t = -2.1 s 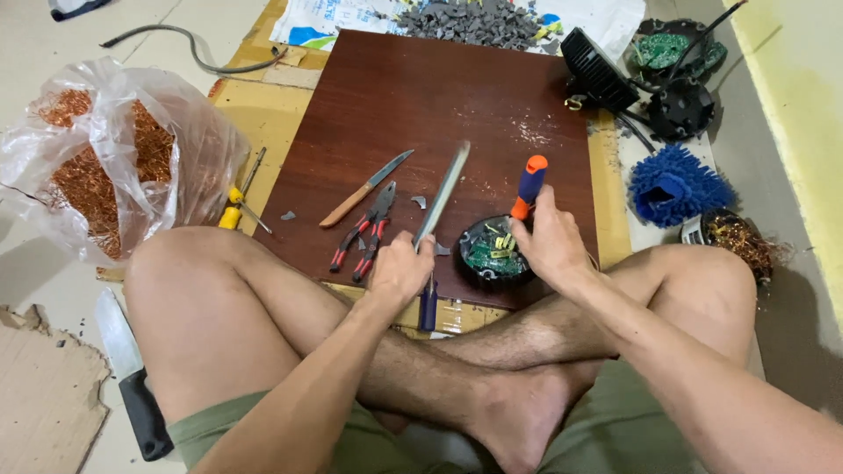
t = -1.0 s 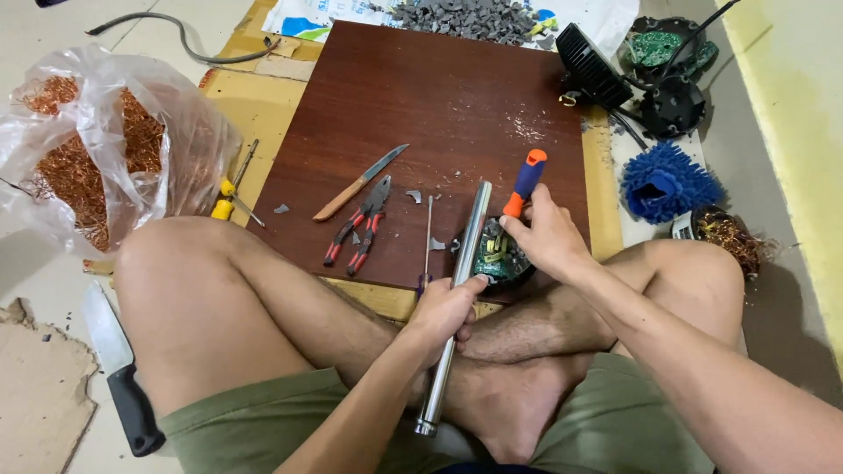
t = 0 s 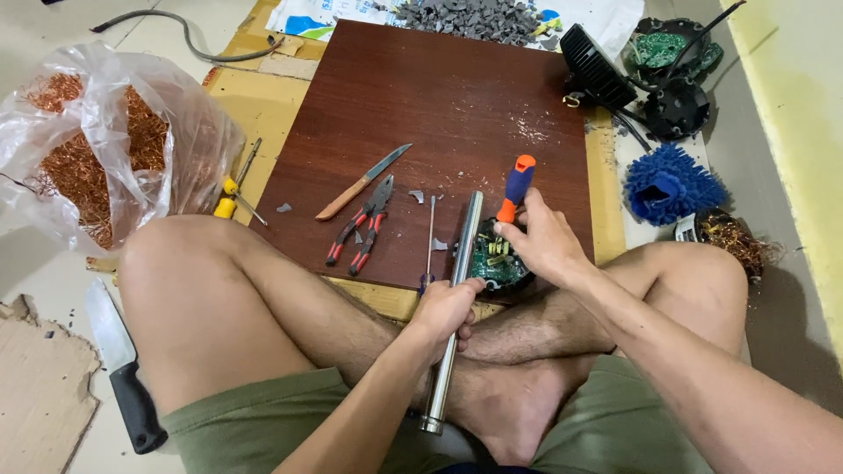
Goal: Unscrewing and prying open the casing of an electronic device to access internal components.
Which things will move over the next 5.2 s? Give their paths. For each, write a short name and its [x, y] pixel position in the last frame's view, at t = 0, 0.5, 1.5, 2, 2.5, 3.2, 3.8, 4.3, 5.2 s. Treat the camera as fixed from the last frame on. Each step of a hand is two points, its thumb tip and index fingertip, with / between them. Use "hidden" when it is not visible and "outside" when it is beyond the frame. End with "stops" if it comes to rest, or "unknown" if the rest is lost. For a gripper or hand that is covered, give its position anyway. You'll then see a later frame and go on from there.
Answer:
silver metal tube: [454, 309] [453, 309] [453, 311] [453, 314] [445, 243] [444, 252] [451, 211] [466, 252] [412, 205]
orange and blue screwdriver: [511, 203] [506, 205] [498, 220] [502, 225] [499, 227] [509, 227] [508, 234] [506, 233] [521, 224]
round black casing with green circuit board and yellow parts: [498, 259] [498, 259] [508, 272] stops
left hand: [479, 283]/[474, 302] [480, 280]/[473, 301] [475, 283]/[469, 306] [475, 284]/[466, 308] [465, 236]/[441, 259] [464, 233]/[440, 256] [475, 201]/[444, 224] [491, 247]/[460, 266] [413, 213]/[409, 200]
right hand: [497, 231]/[513, 207] [495, 233]/[509, 209] [494, 248]/[507, 223] [501, 251]/[508, 225] [497, 255]/[506, 223] [507, 254]/[513, 225] [509, 259]/[515, 233] [513, 257]/[521, 233] [512, 251]/[527, 232]

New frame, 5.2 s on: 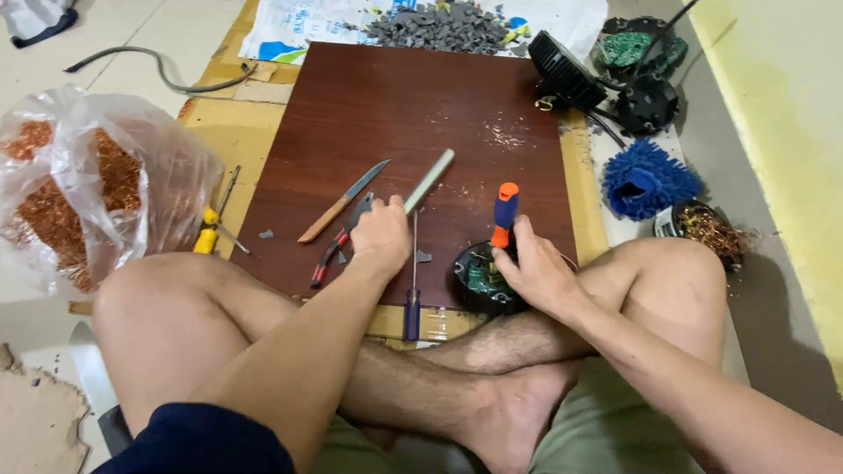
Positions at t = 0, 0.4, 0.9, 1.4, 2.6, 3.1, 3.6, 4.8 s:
orange and blue screwdriver: [502, 229] [490, 240] [467, 281] [462, 290] [461, 272] [465, 284] stops
left hand: [397, 225]/[392, 213] [446, 204]/[439, 207] [470, 292]/[468, 283] [467, 296]/[472, 288] [462, 271]/[466, 269] [466, 286]/[472, 286] [467, 292]/[471, 292] [458, 287]/[467, 291]
right hand: [495, 256]/[509, 236] [491, 265]/[499, 244] [502, 238]/[518, 249] stops

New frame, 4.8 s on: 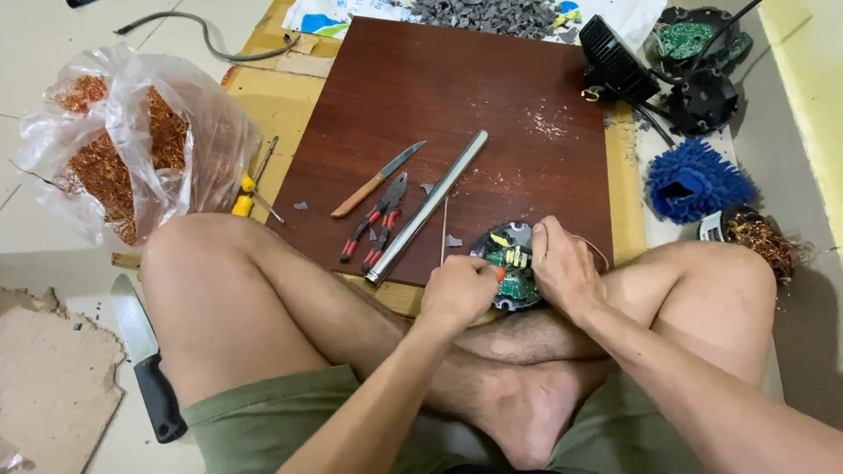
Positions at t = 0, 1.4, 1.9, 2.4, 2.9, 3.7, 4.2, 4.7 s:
orange and blue screwdriver: [494, 274] [484, 275] [497, 270] [510, 264] hidden hidden hidden [487, 208]
round black casing with green circuit board and yellow parts: [512, 266] [516, 264] [514, 263] [514, 264] [513, 251] [514, 242] [514, 221] [505, 221]
left hand: [485, 275]/[492, 280] [485, 276]/[484, 279] [505, 295]/[511, 299] [505, 282]/[509, 275] [478, 280]/[471, 281] [485, 240]/[484, 247] [480, 231]/[487, 243] [485, 211]/[483, 213]
right hand: [539, 227]/[536, 243] [548, 229]/[542, 242] [545, 229]/[541, 242] [540, 225]/[535, 238] [543, 216]/[535, 227] [542, 211]/[536, 220] [545, 191]/[546, 201] [521, 177]/[546, 201]

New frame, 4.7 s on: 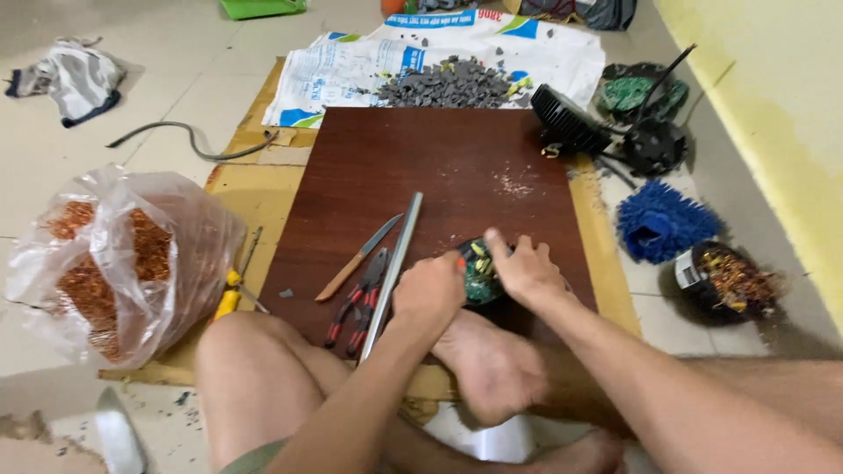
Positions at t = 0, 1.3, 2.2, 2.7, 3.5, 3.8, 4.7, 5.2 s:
orange and blue screwdriver: [460, 266] [442, 292] [460, 293] [451, 307] [470, 307] stops
round black casing with green circuit board and yellow parts: [482, 273] [472, 250] [484, 258] [474, 268] [485, 266] stops
left hand: [457, 270]/[457, 271] [446, 301]/[444, 284] [456, 305]/[463, 299] [450, 311]/[450, 300] [468, 315]/[464, 295] stops
right hand: [488, 231]/[520, 248] [466, 245]/[492, 221] [498, 261]/[514, 239] [498, 274]/[524, 243] [508, 277]/[524, 256] [509, 281]/[524, 258] [506, 275]/[518, 259] [509, 274]/[517, 260]

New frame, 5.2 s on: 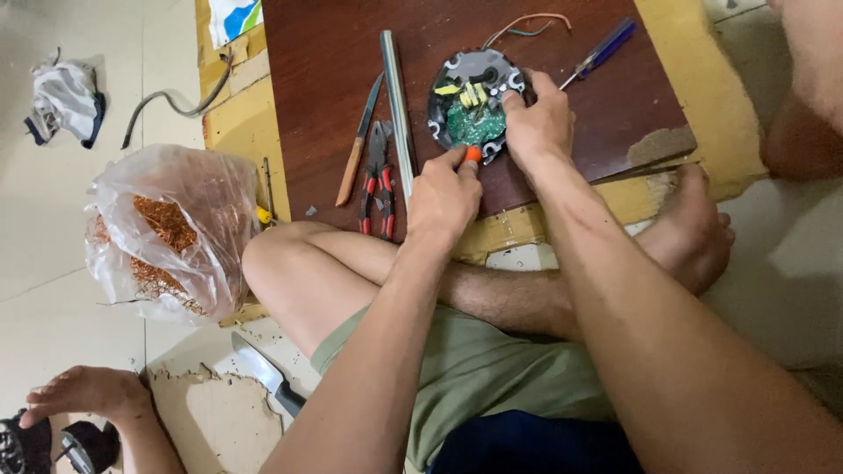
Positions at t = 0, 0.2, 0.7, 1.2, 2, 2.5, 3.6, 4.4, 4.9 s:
orange and blue screwdriver: [470, 158] [471, 159] [471, 156] [469, 159] [473, 158] [468, 163] [459, 201] [499, 152] [496, 169]
round black casing with green circuit board and yellow parts: [479, 104] [476, 105] [477, 102] [476, 105] [480, 105] [479, 111] [509, 142] [535, 95] [523, 111]
left hand: [467, 166]/[465, 151] [467, 165]/[466, 153] [464, 164]/[464, 150] [465, 167]/[464, 155] [468, 167]/[466, 153] [466, 168]/[467, 158] [453, 211]/[460, 190] [494, 158]/[499, 144] [491, 175]/[489, 160]
right hand: [513, 96]/[522, 74] [512, 100]/[521, 78] [511, 96]/[518, 78] [510, 100]/[519, 85] [514, 102]/[520, 89] [508, 101]/[525, 88] [521, 148]/[543, 88] [543, 98]/[570, 47] [538, 120]/[557, 63]

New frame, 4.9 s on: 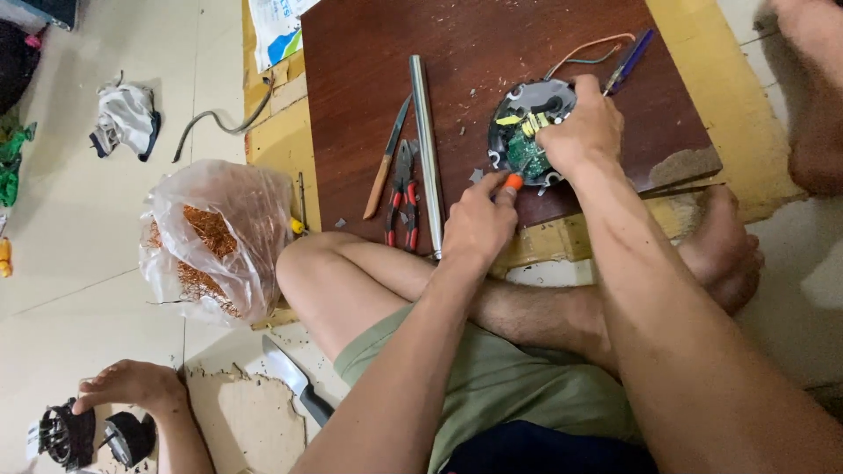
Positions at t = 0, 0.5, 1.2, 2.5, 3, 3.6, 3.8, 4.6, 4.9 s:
round black casing with green circuit board and yellow parts: [537, 132] [533, 135] [544, 140] [535, 132] [538, 137] [536, 147] [539, 160] [547, 156] [553, 157]
left hand: [506, 191]/[504, 177] [502, 194]/[499, 180] [507, 195]/[509, 182] [493, 202]/[498, 184] [497, 209]/[500, 192] [509, 208]/[515, 196] [506, 210]/[505, 191] [520, 190]/[530, 190] [511, 188]/[518, 190]
right hand: [552, 141]/[572, 89] [550, 143]/[568, 90] [596, 119]/[581, 121] [563, 132]/[586, 121] [576, 137]/[585, 126] [541, 127]/[553, 90] [548, 144]/[561, 109] [560, 139]/[569, 104] [568, 136]/[577, 105]

